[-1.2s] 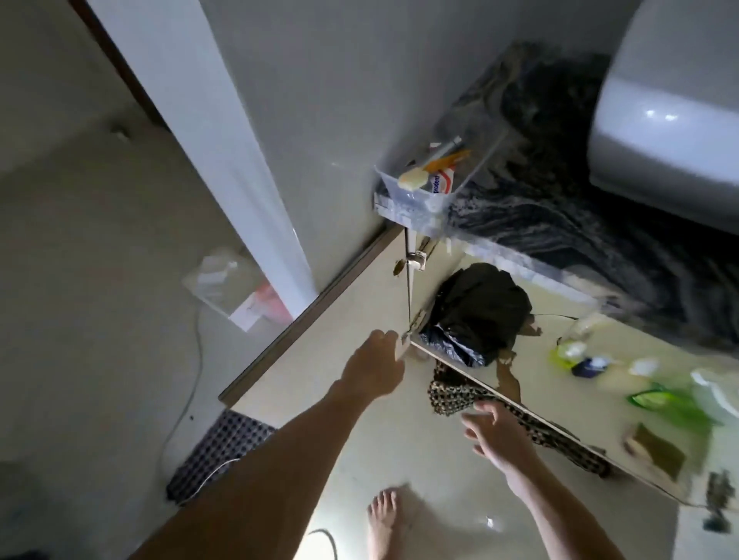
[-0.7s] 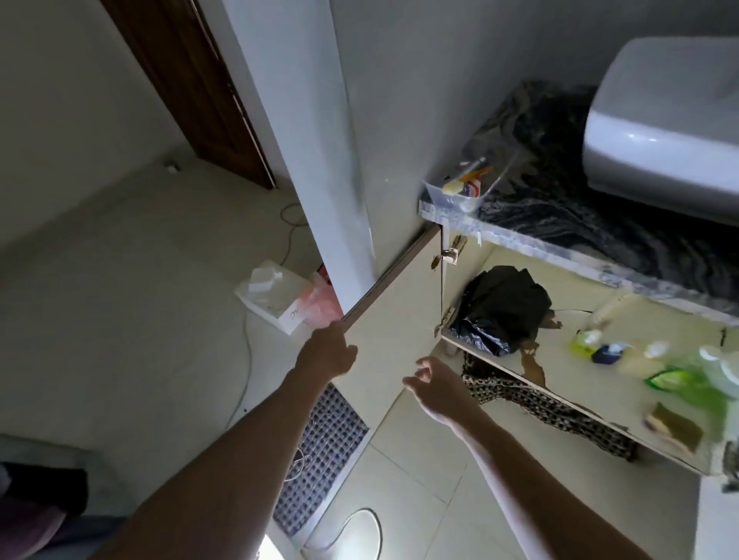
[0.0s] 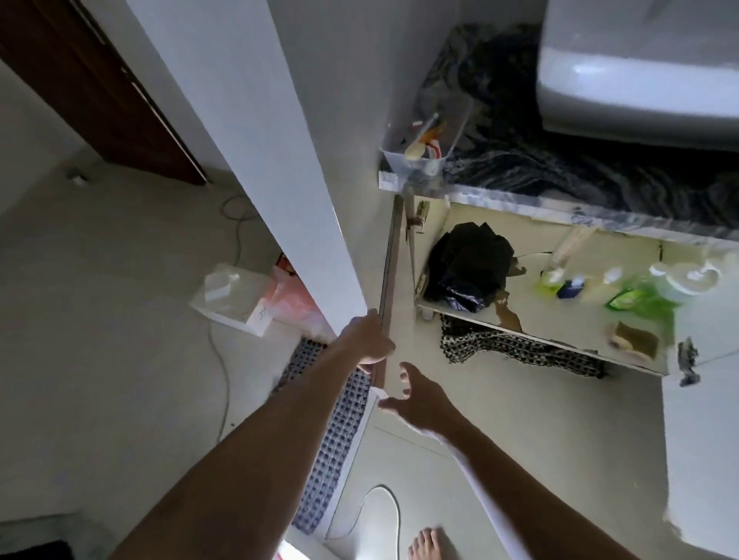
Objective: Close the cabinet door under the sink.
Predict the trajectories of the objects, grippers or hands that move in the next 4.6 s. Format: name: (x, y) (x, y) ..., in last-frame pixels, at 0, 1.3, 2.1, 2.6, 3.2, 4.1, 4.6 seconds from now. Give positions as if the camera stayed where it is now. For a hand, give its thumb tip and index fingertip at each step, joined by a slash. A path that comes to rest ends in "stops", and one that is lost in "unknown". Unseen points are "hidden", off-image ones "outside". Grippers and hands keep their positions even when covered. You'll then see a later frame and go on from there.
light wood cabinet door: (393, 294) (467, 269) (455, 257) stops
light wood cabinet door: (707, 445) (707, 445) (707, 445) outside outside (731, 311) (721, 300)
left hand: (384, 346)/(376, 326) (569, 243)/(527, 253) (667, 387)/(644, 359) outside outside (612, 277)/(602, 277) (620, 255)/(603, 262)
right hand: (377, 400)/(397, 365) (584, 241)/(586, 257) outside outside outside (613, 291)/(648, 272) (626, 283)/(639, 255)

